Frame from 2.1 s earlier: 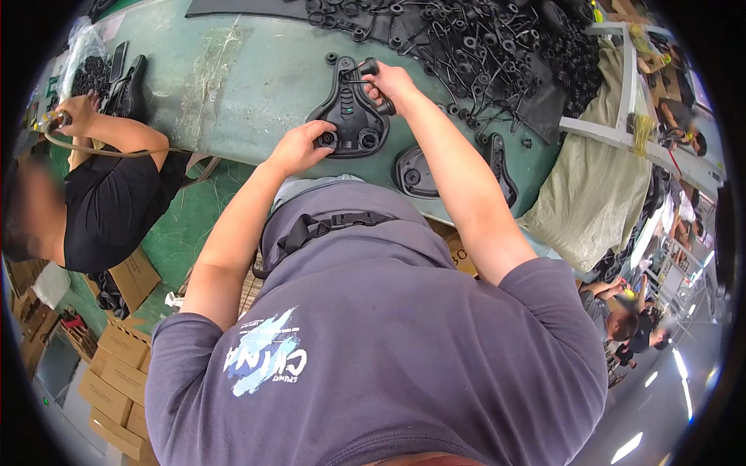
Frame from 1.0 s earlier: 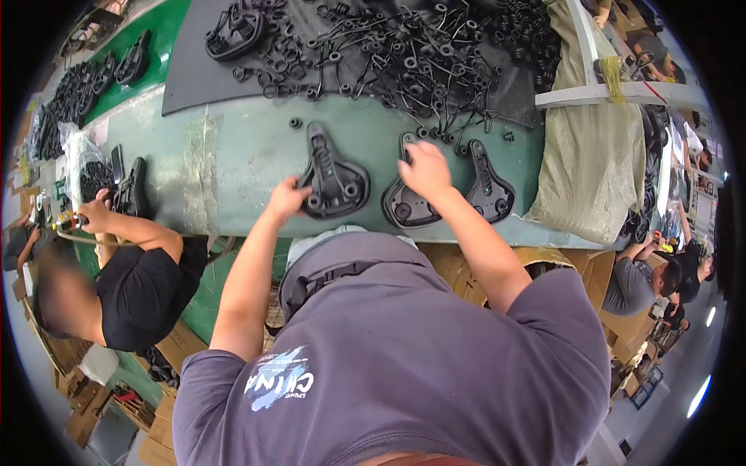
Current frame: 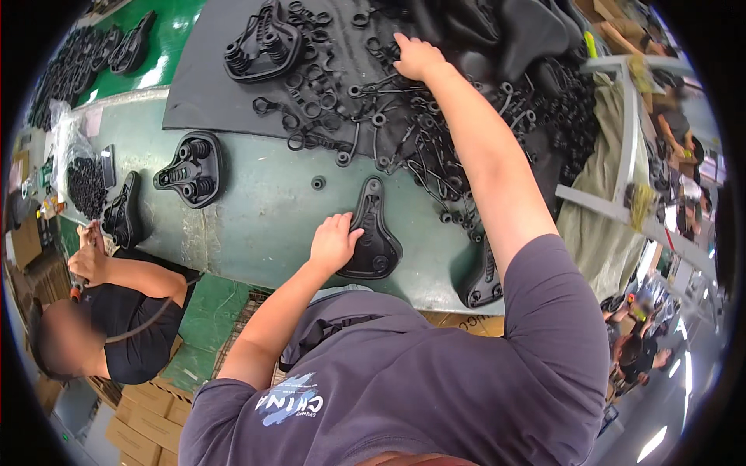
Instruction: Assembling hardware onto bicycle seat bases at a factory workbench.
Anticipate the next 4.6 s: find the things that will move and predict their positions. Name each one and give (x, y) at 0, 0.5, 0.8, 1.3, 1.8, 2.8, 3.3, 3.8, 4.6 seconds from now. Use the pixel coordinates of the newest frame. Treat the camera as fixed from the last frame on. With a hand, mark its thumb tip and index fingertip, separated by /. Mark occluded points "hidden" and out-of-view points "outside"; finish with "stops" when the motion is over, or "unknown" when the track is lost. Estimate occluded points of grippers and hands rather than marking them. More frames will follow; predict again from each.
black wire seat rail: hidden hidden hidden hidden hidden (618, 180) (520, 168) (519, 170) (486, 218)
black double-ring bracket: hidden hidden hidden hidden hidden (264, 234) (283, 249) (271, 225) (355, 259)
pair of black coil springs: (392, 51) (387, 144) (376, 247) (360, 267) stops
left hand: (359, 231)/(348, 215) (356, 226)/(353, 202) (361, 257)/(372, 237) (346, 271)/(355, 258) (334, 244)/(335, 228) (280, 244)/(260, 236) (266, 238)/(277, 215) (268, 243)/(254, 228) (337, 269)/(339, 247)
right hand: (396, 63)/(399, 38) (386, 155)/(384, 130) (372, 261)/(374, 235) (368, 267)/(372, 262) (419, 222)/(431, 208) (653, 183)/(628, 177) (541, 166)/(523, 170) (536, 167)/(524, 168) (499, 215)/(504, 219)

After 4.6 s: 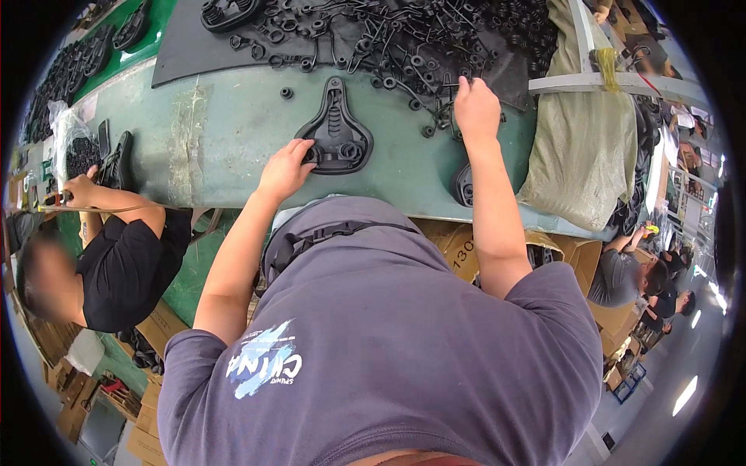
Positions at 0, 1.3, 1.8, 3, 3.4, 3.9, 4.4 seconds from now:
black bicycle seat base: (335, 133) (335, 133) (335, 133) (327, 134) (325, 122) (336, 150) (123, 155)
black bicycle seat base: (465, 184) (465, 184) (465, 184) (465, 184) (465, 184) (465, 184) (408, 184)
black wire seat rail: (449, 89) (442, 111) (435, 145) (330, 137) (331, 109) (335, 140) (187, 144)
black double-ring bracket: (328, 154) (332, 152) (333, 152) (330, 156) (331, 160) (332, 165) (198, 149)
pair of black coil springs: (332, 153) (332, 153) (332, 153) (332, 153) (332, 158) (332, 164) (198, 149)
left hand: (310, 166)/(310, 142) (316, 163)/(316, 142) (316, 162)/(317, 140) (316, 167)/(321, 147) (328, 124)/(309, 111) (309, 142)/(300, 143) (210, 175)/(213, 176)
right hand: (459, 80)/(467, 87) (460, 92)/(463, 106) (444, 130)/(449, 140) (329, 113)/(347, 110) (325, 131)/(347, 102) (428, 133)/(434, 126) (415, 170)/(424, 167)

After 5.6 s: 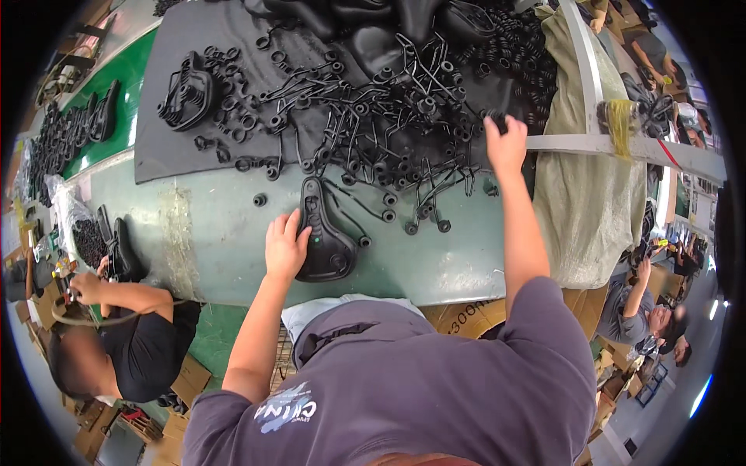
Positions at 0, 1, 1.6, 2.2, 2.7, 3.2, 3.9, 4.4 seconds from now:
black wire seat rail: hidden hidden hidden (395, 197) (434, 256) (404, 250) (314, 221) (322, 212)
black double-ring bracket: (254, 162) (254, 162) (253, 175) (239, 232) (268, 233) (321, 259) (316, 258) hidden
pair of black coil springs: (499, 121) (324, 262) (322, 263) (322, 263) (322, 263) (322, 263) (320, 257) hidden
left hand: (309, 228)/(299, 210) (311, 261)/(308, 247) (241, 189)/(232, 183) (248, 247)/(229, 240) (264, 251)/(252, 236) (303, 271)/(308, 253) (307, 269)/(303, 248) (318, 220)/(302, 214)
right hand: (483, 121)/(501, 118) (340, 268)/(334, 257) (288, 175)/(287, 159) (401, 187)/(403, 185) (436, 267)/(429, 250) (399, 257)/(416, 230) (305, 216)/(322, 202) (314, 233)/(330, 201)

